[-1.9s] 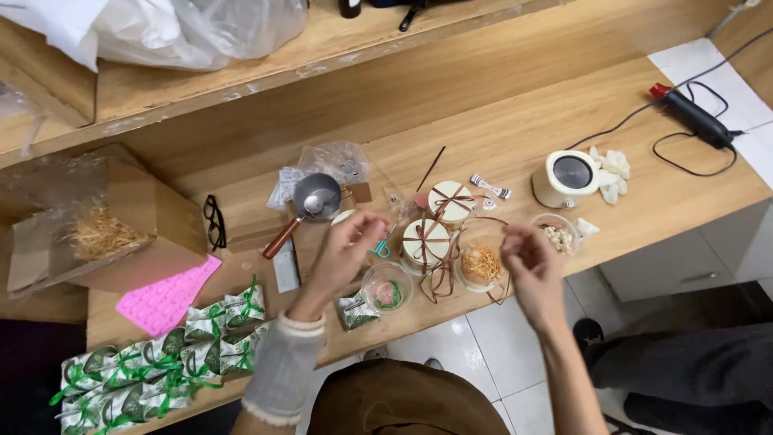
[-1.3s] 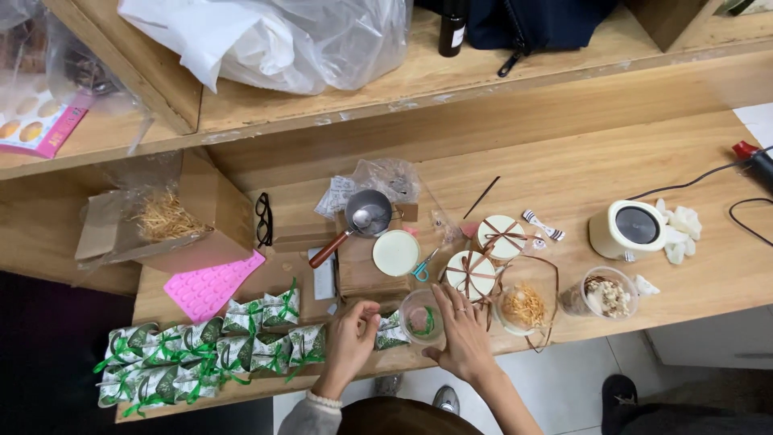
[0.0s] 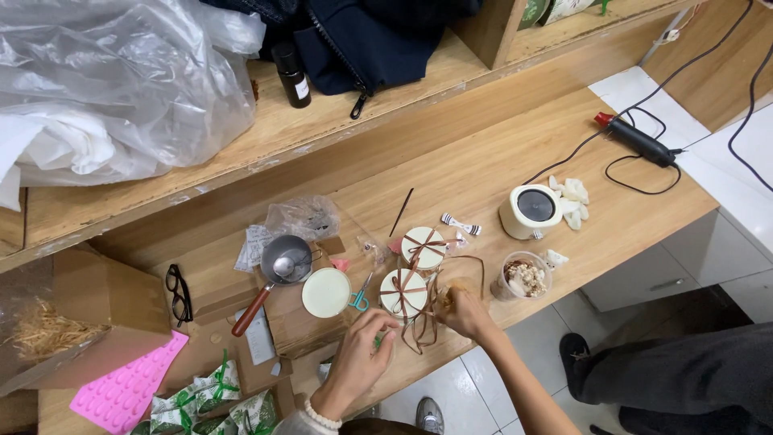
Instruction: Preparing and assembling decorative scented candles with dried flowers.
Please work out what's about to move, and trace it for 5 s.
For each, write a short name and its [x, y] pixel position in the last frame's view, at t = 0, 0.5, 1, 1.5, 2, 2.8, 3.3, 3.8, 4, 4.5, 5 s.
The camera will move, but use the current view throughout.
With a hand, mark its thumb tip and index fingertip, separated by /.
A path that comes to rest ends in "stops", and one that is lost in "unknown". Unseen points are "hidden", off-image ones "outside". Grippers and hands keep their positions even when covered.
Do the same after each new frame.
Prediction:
clump of tan shredded paper: [457, 291] [456, 283] [428, 292] [182, 383] hidden hidden hidden hidden hidden hidden hidden
clump of tan shredded paper: hidden hidden hidden hidden hidden [420, 301] [448, 296] [465, 273] [445, 268] [194, 311] [34, 321]
clear plastic bag of shredded paper: [46, 326] [46, 326] [46, 326] [46, 326] [46, 326] [3, 314] [36, 330] stops
left hand: [393, 334]/[394, 328] [347, 325]/[348, 320] [407, 275]/[426, 274] [145, 356]/[162, 356] [45, 277]/[36, 260] [65, 320]/[52, 314] [442, 341]/[444, 317] [448, 311]/[446, 287] [428, 256]/[436, 258] [186, 305]/[196, 295] [36, 324]/[42, 312]
right hand: [438, 317]/[452, 303] [434, 284]/[452, 294] [442, 262]/[439, 268] [184, 412]/[171, 363] [197, 356]/[200, 338] [417, 315]/[414, 307] [456, 295]/[456, 294] [474, 282]/[473, 280] [462, 278]/[454, 271] [306, 325]/[276, 320] [171, 343]/[152, 344]

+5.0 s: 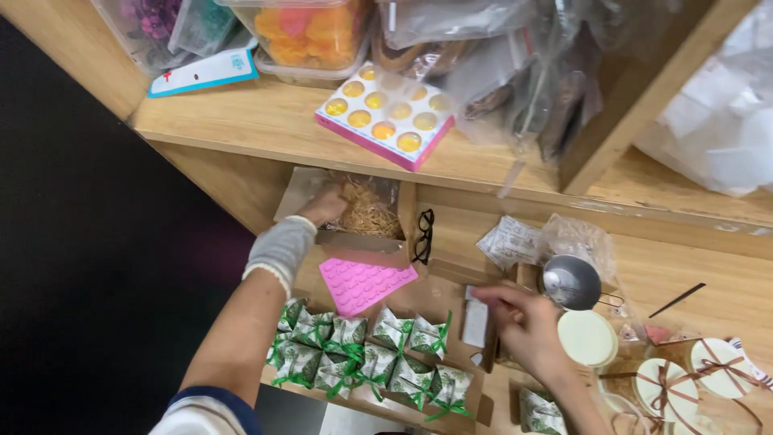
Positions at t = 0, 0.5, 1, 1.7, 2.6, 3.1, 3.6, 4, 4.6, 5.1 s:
cream round base with dried flowers: outside outside outside outside outside [609, 399] [603, 371] [620, 376] [647, 390] [630, 394]
clear plastic cylinder sleeve: [718, 431] [718, 431] [718, 431] [712, 434] outside [613, 351] [637, 368] [663, 382] [687, 398] [668, 398]
left hand: [345, 197]/[347, 189] [357, 198]/[359, 176] [330, 197]/[332, 186] outside [699, 421]/[762, 421] [558, 362]/[601, 338] [590, 328]/[619, 321] [619, 338]/[639, 327] [653, 348]/[687, 347] [629, 340]/[666, 371]
right hand: [494, 302]/[477, 291] [404, 283]/[391, 275] [562, 363]/[552, 343] outside outside [730, 403]/[742, 352] [746, 398]/[700, 372] [652, 423]/[641, 403] [686, 432]/[675, 414] [718, 420]/[662, 374]

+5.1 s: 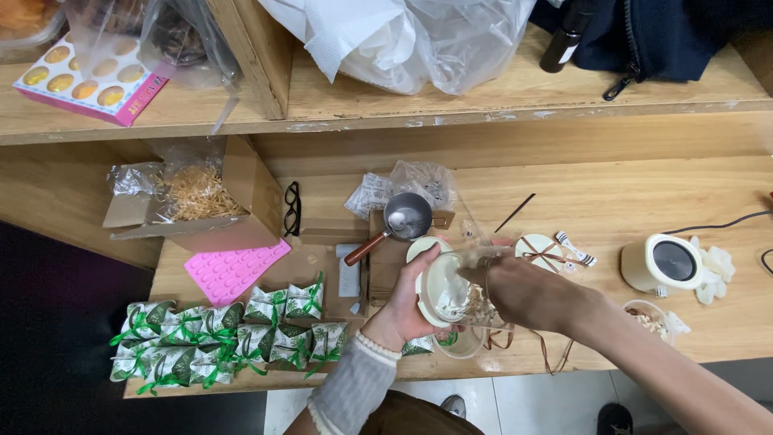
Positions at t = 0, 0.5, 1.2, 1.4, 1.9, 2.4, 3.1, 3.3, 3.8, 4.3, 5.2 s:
cream round base with dried flowers: [442, 290] [447, 287] [439, 285] [452, 291] [388, 281] [74, 318] [28, 256] [53, 217] [79, 217] [46, 206] [160, 181]
clear plastic cylinder sleeve: [479, 286] [484, 286] [479, 281] [488, 286] [431, 267] [150, 258] [107, 230] [127, 202] [135, 195] [120, 194] [187, 201]
open cardboard box: [208, 201] [208, 201] [208, 201] [208, 201] [208, 201] [208, 201] [221, 243] [219, 238] [182, 232] stops
clear plastic bag of shredded paper: [193, 190] [193, 190] [193, 190] [193, 190] [193, 190] [193, 190] [193, 190] [193, 190] [196, 220] [185, 224] [131, 225]
left hand: [432, 245]/[468, 263] [438, 241]/[471, 257] [427, 241]/[464, 253] [442, 245]/[480, 261] [373, 239]/[414, 247] [29, 299]/[93, 270] [26, 236]/[41, 215] [68, 203]/[59, 183] [61, 199]/[92, 186] [46, 195]/[60, 169] [185, 214]/[182, 151]
right hand: [499, 289]/[461, 266] [514, 285]/[471, 253] [509, 300]/[494, 297] [511, 305]/[466, 272] [483, 282]/[459, 267] [261, 236]/[239, 221] [294, 262]/[297, 264] [284, 257]/[274, 247] [234, 206]/[225, 189] [200, 221]/[200, 212] [204, 222]/[163, 165]

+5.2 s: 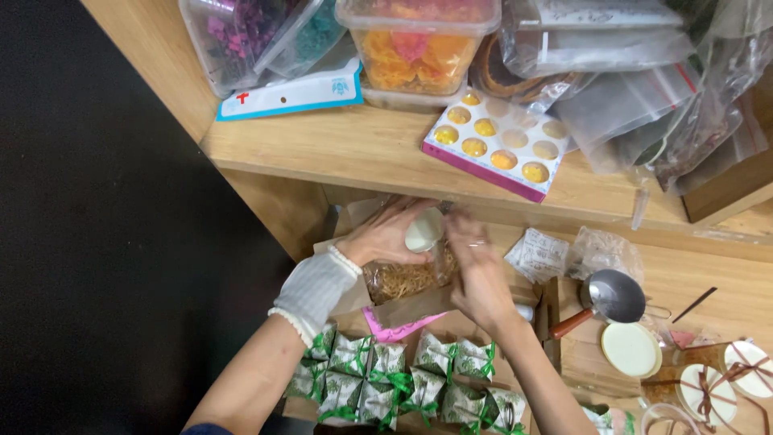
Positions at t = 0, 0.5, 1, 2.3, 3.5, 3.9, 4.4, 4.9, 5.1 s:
cream round base with dried flowers: [423, 230] [445, 228] [442, 236] [351, 212] [355, 223] [362, 222] [368, 218] stops
clear plastic cylinder sleeve: [432, 251] hidden hidden [399, 219] [399, 233] [404, 234] [405, 234] [403, 228] [403, 226]
clear plastic bag of shredded paper: [403, 273] [403, 273] [403, 273] [409, 258] [398, 269] stops
left hand: [426, 263]/[439, 200] [440, 268]/[461, 203] [438, 265]/[446, 199] [348, 191]/[363, 191] [370, 193]/[378, 209] [380, 194]/[382, 215] [387, 193]/[396, 204] [381, 187]/[389, 199] [379, 185]/[386, 201]
right hand: [460, 280]/[443, 219] [465, 265]/[442, 232] [479, 262]/[452, 234] [458, 260]/[455, 254] [439, 266]/[398, 231] [452, 278]/[401, 241] [433, 278]/[383, 228] [446, 278]/[405, 240] [449, 262]/[422, 236]

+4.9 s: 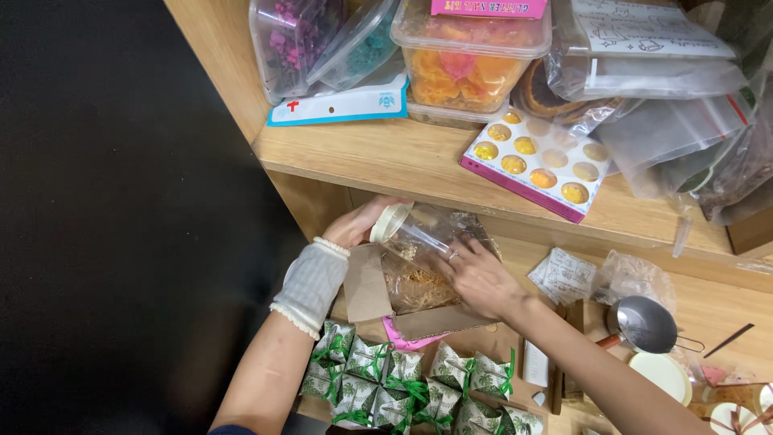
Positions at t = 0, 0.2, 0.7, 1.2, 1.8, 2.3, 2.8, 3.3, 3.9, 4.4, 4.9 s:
cream round base with dried flowers: [389, 222] [390, 221] [397, 227] [397, 217] [390, 215] [404, 213] [380, 215] [362, 274] [520, 324] [690, 395] outside
clear plastic cylinder sleeve: [426, 238] [426, 236] [430, 243] [428, 235] [424, 233] [438, 239] [419, 227] [387, 245] [584, 332] [769, 400] outside
clear plastic bag of shredded paper: [420, 278] [420, 278] [420, 278] [420, 278] [420, 278] [420, 278] [425, 270] [430, 274] [441, 263] stops
left hand: [407, 196]/[414, 208] [406, 194]/[410, 210] [423, 201]/[425, 212] [415, 194]/[423, 202] [407, 197]/[414, 198] [414, 218]/[414, 193] [388, 204]/[398, 194] [337, 239]/[383, 240] [521, 303]/[544, 281] [680, 353]/[716, 356] outside
right hand: [467, 291]/[428, 249] [470, 275]/[445, 247] [445, 268]/[420, 236] [468, 286]/[429, 242] [469, 294]/[438, 261] [455, 263]/[448, 258] [449, 259]/[446, 266] [448, 269]/[450, 263] [634, 423]/[596, 349] outside outside

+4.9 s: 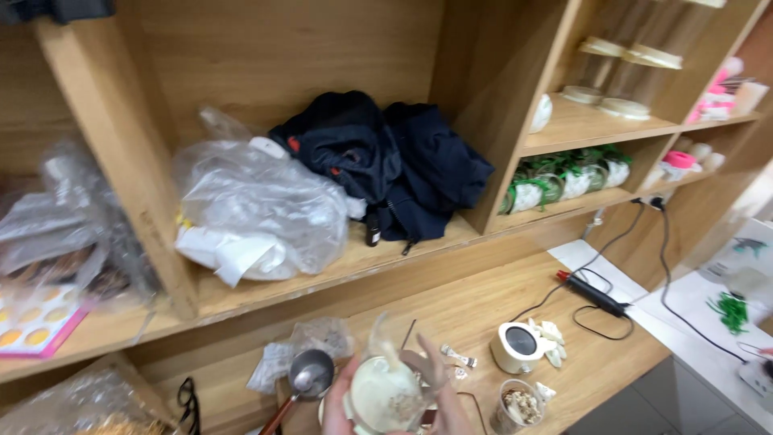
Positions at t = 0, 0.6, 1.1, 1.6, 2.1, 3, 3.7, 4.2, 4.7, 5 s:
cream round base with dried flowers: [383, 395] [650, 179] [594, 109] [577, 119] [576, 122] [582, 119] [586, 115] [569, 119] stops
clear plastic cylinder sleeve: [401, 369] [707, 161] [617, 76] [598, 84] [599, 81] [603, 74] [595, 80] [604, 78] stops
left hand: [350, 356]/[391, 349] [602, 196]/[621, 203] [596, 115]/[566, 92] [596, 132]/[544, 91] [596, 137]/[541, 85] [596, 139]/[544, 80] [603, 131]/[556, 78] [603, 129]/[552, 82] [599, 132]/[552, 93] [601, 133]/[554, 95]
right hand: [391, 432]/[421, 339] [636, 218]/[722, 142] [587, 122]/[636, 85] [602, 109]/[595, 81] [599, 76]/[592, 68] [636, 45]/[629, 58] [617, 82]/[618, 65] [575, 117]/[574, 118] [578, 113]/[578, 113] [570, 115]/[574, 124]

